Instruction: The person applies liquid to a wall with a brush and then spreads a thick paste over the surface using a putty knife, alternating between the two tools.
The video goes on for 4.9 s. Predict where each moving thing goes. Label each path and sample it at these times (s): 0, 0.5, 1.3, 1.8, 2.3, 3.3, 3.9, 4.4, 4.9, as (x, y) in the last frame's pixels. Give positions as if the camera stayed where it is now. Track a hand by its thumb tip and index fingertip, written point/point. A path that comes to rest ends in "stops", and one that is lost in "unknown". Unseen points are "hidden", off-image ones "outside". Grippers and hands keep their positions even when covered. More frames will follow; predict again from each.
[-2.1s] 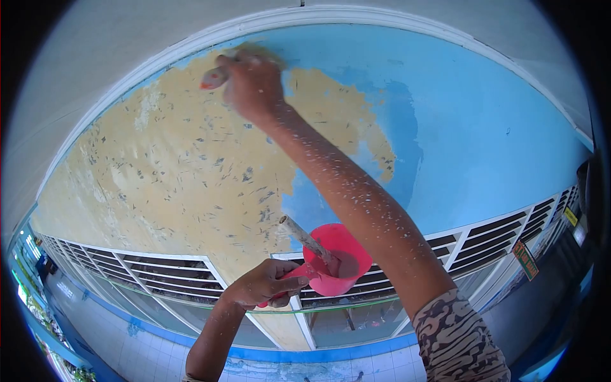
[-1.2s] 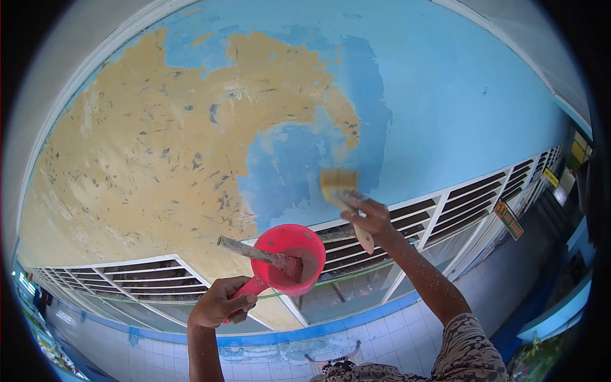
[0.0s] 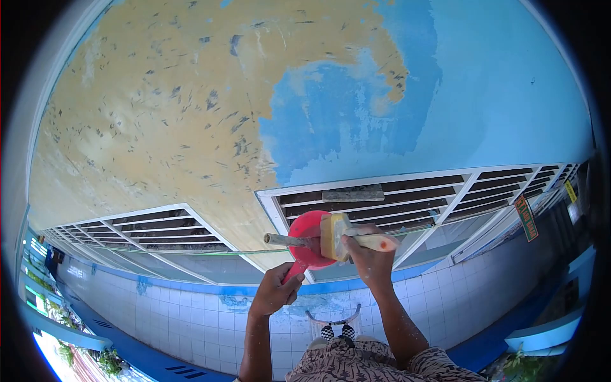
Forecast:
pink plastic dipper with a gray-handled tool: (309, 239) (327, 253) (316, 250) (299, 252) (272, 238) (287, 154) (283, 106) stops
wide wooden-handled paintbrush: (347, 238) (323, 255) (310, 252) (294, 255) (260, 234) (267, 142) (263, 92) (268, 99) (271, 97)
flat rectangular putty scraper: (352, 194) (352, 194) (352, 194) (352, 194) (353, 196) (447, 173) (437, 102) (437, 89) (435, 94)
left hand: (302, 275)/(304, 274) (316, 287)/(318, 285) (326, 287)/(295, 255) (270, 262)/(264, 243) (218, 234)/(230, 214) (207, 151)/(231, 117) (192, 91)/(233, 77) (218, 103)/(248, 80) (221, 113)/(248, 73)
right hand: (348, 237)/(354, 232) (341, 260)/(356, 233) (339, 252)/(337, 246) (326, 249)/(324, 253) (347, 209)/(346, 191) (441, 191)/(444, 155) (414, 115)/(412, 75) (415, 103)/(410, 70) (413, 105)/(410, 74)

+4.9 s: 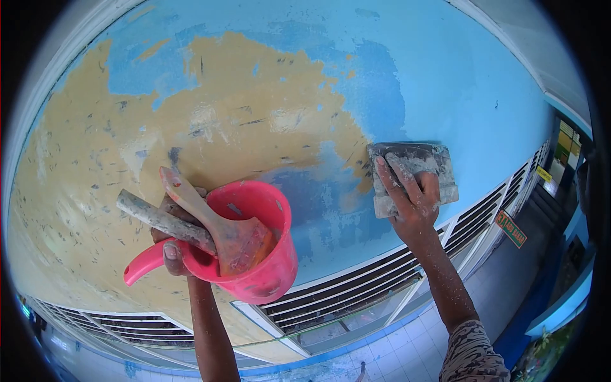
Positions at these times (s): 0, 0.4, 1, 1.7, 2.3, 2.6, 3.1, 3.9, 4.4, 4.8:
flat rectangular putty scraper: (411, 179) (411, 166) (407, 148) (396, 143) (387, 150) (386, 140) (395, 145) (367, 161) (373, 110) (378, 70)
left hand: (173, 264)/(195, 198) (168, 246)/(195, 200) (167, 246)/(196, 201) (167, 244)/(199, 207) (166, 247)/(201, 211) (169, 247)/(200, 212) (172, 246)/(192, 195) (174, 250)/(195, 201) stops
right hand: (386, 191)/(380, 160) (385, 184)/(380, 149) (381, 171)/(373, 131) (369, 171)/(365, 124) (361, 175)/(352, 127) (357, 166)/(352, 117) (365, 164)/(361, 116) (342, 166)/(324, 134) (344, 135)/(324, 77) (351, 78)/(333, 36)

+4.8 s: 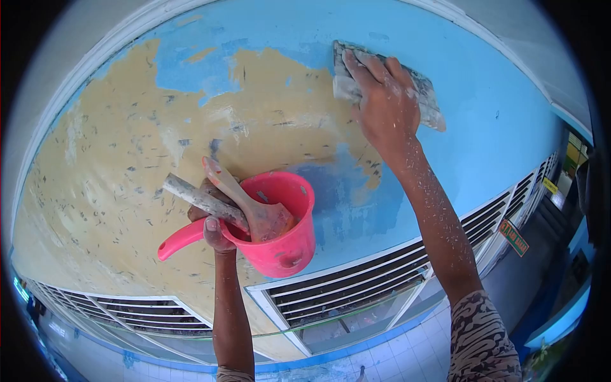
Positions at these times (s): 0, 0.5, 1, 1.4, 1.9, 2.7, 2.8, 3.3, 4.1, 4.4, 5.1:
flat rectangular putty scraper: (386, 84) (389, 104) (389, 80) (398, 102) (406, 71) (407, 104) (409, 97) (412, 95) (396, 154) (397, 149) (393, 137)
right hand: (363, 91)/(350, 57) (365, 109)/(352, 76) (364, 87)/(352, 51) (373, 109)/(364, 70) (382, 76)/(372, 40) (386, 107)/(374, 73) (387, 104)/(374, 69) (388, 104)/(382, 67) (375, 159)/(368, 128) (375, 157)/(369, 125) (371, 148)/(366, 112)

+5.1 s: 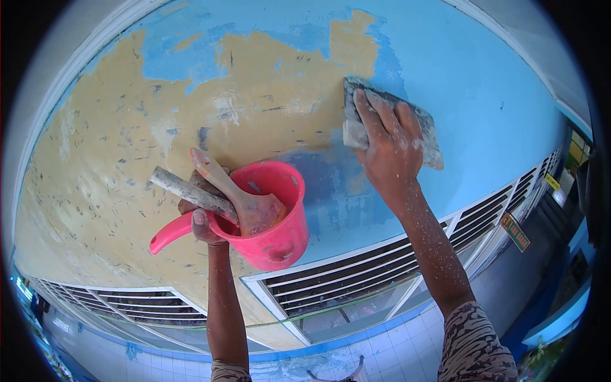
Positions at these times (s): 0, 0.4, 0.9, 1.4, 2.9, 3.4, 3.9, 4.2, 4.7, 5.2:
pink plastic dipper with a gray-handled tool: (264, 214) (263, 214) (263, 215) (263, 216) (262, 216) (248, 212) (242, 209) (246, 210) (260, 214) (260, 213)
wide wooden-handled paintbrush: (244, 202) (245, 202) (245, 203) (245, 203) (241, 204) (207, 172) (203, 159) (206, 160) (236, 194) (237, 193)
flat rectangular putty scraper: (391, 123) (390, 114) (382, 113) (381, 41) (373, 273) (386, 344) (392, 346) (383, 350) (385, 350) (389, 334)
left hand: (197, 216)/(218, 173) (200, 212)/(224, 181) (197, 216)/(215, 175) (199, 211)/(219, 172) (196, 215)/(222, 190) (199, 183)/(225, 177) (185, 177)/(208, 171) (177, 182)/(199, 172) (189, 205)/(206, 171) (192, 207)/(201, 167)
right hand: (368, 135)/(362, 96) (368, 127)/(360, 88) (361, 126)/(347, 81) (348, 56)/(333, 9) (372, 282)/(377, 268) (388, 332)/(389, 331) (395, 334)/(396, 332) (385, 337)/(386, 333) (391, 340)/(391, 334) (397, 322)/(404, 313)

